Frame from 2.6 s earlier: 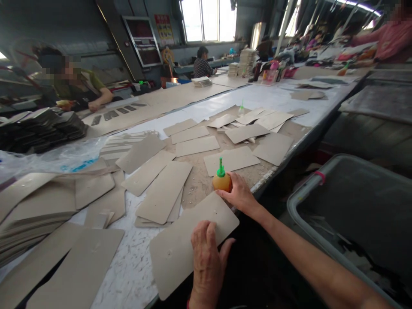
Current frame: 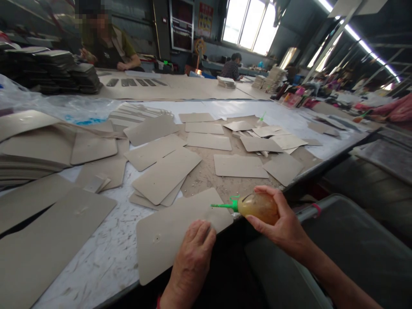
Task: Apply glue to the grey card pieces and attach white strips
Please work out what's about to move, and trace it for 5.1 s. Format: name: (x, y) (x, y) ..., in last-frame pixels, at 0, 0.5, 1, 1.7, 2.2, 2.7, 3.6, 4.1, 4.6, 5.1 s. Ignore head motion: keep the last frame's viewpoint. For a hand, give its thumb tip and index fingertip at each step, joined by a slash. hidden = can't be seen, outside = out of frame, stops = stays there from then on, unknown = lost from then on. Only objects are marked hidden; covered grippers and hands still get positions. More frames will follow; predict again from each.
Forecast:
amber glue bottle with green nozzle: (256, 208) (251, 212) (252, 212) (250, 211) (250, 215) (244, 210) (245, 208) (250, 215) (254, 204) (257, 203)
left hand: (207, 238)/(217, 231) (208, 238)/(216, 232) (208, 238)/(216, 232) (209, 238)/(216, 232) (208, 238)/(216, 232) (207, 237)/(216, 231) (207, 237)/(216, 232) (207, 237)/(216, 231) (206, 236)/(216, 230) (203, 252)/(213, 241)
right hand: (249, 215)/(257, 192) (244, 216)/(249, 199) (247, 215)/(250, 204) (245, 211)/(248, 203) (248, 217)/(247, 207) (241, 213)/(242, 204) (241, 209)/(242, 201) (245, 217)/(246, 208) (247, 203)/(256, 192) (252, 200)/(259, 193)

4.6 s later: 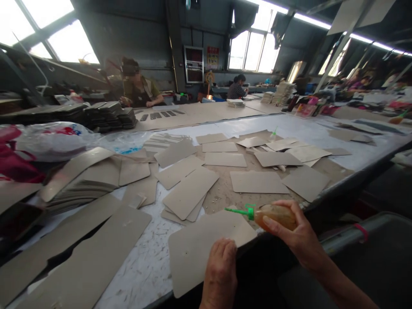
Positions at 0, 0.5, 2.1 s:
amber glue bottle with green nozzle: (274, 218) (278, 218) (203, 237)
grey rounded card piece: (207, 245) (210, 247) (198, 257)
left hand: (230, 251)/(239, 245) (228, 267)/(238, 257) (181, 273)/(185, 262)
right hand: (266, 217)/(274, 207) (271, 215)/(279, 207) (203, 241)/(199, 232)

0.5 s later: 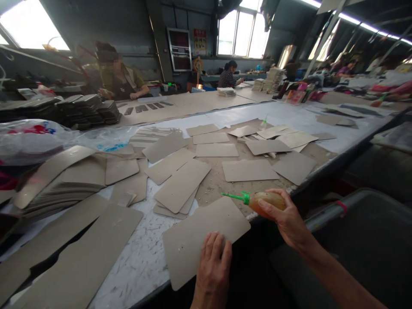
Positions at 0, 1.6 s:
amber glue bottle with green nozzle: (267, 203) (193, 229)
grey rounded card piece: (203, 238) (191, 248)
left hand: (221, 253)/(230, 243) (175, 265)/(178, 254)
right hand: (260, 201)/(268, 193) (194, 233)/(189, 225)

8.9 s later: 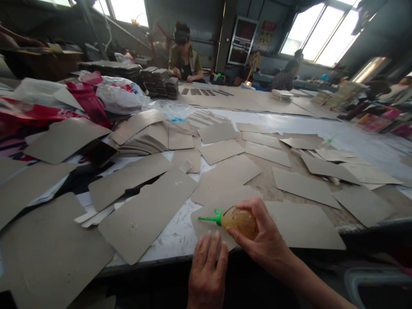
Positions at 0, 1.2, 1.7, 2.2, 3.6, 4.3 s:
amber glue bottle with green nozzle: (238, 222) (260, 208) (281, 196) (263, 209) (316, 217) (254, 233)
right hand: (234, 225)/(238, 212) (255, 208)/(259, 202) (276, 196)/(282, 192) (257, 209)/(263, 202) (313, 212)/(315, 208) (248, 234)/(251, 222)

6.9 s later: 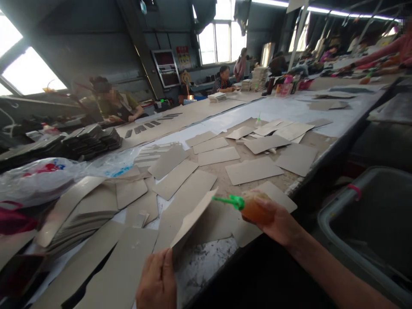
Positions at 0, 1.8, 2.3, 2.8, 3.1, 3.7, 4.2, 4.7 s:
amber glue bottle with green nozzle: (256, 209) hidden hidden (213, 266) (248, 249) (275, 231) (284, 225) (267, 225)
grey rounded card piece: (212, 223) (212, 223) (212, 223) (212, 223) (197, 222) (185, 192) (156, 193) (209, 266)

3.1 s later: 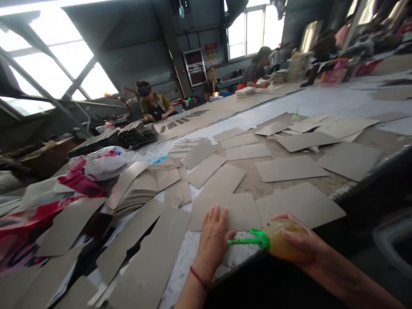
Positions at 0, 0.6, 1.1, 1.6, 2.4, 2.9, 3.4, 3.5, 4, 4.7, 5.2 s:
amber glue bottle with green nozzle: (286, 240) (319, 229) (331, 226) (310, 221) (235, 241) (231, 252) (218, 254) (219, 258) (212, 255) (232, 228) (275, 227)
grey rounded card piece: (225, 212) (213, 183) (193, 179) (238, 252) (227, 247) (222, 249) (225, 250) stops
left hand: (232, 229)/(229, 210) (208, 191)/(211, 194) (192, 197)/(192, 189) (232, 276)/(240, 259) (224, 287)/(228, 268) (219, 291)/(226, 272) (224, 288)/(226, 272) (225, 288)/(226, 273) (224, 288)/(225, 272) (225, 287)/(226, 269) (232, 276)/(230, 258)
right hand: (284, 230)/(276, 221) (319, 219)/(305, 216) (334, 213)/(314, 207) (308, 209)/(297, 203) (230, 245)/(232, 227) (230, 263)/(229, 240) (216, 259)/(213, 242) (219, 262)/(214, 246) (213, 257)/(205, 249) (223, 235)/(230, 216) (268, 231)/(269, 217)

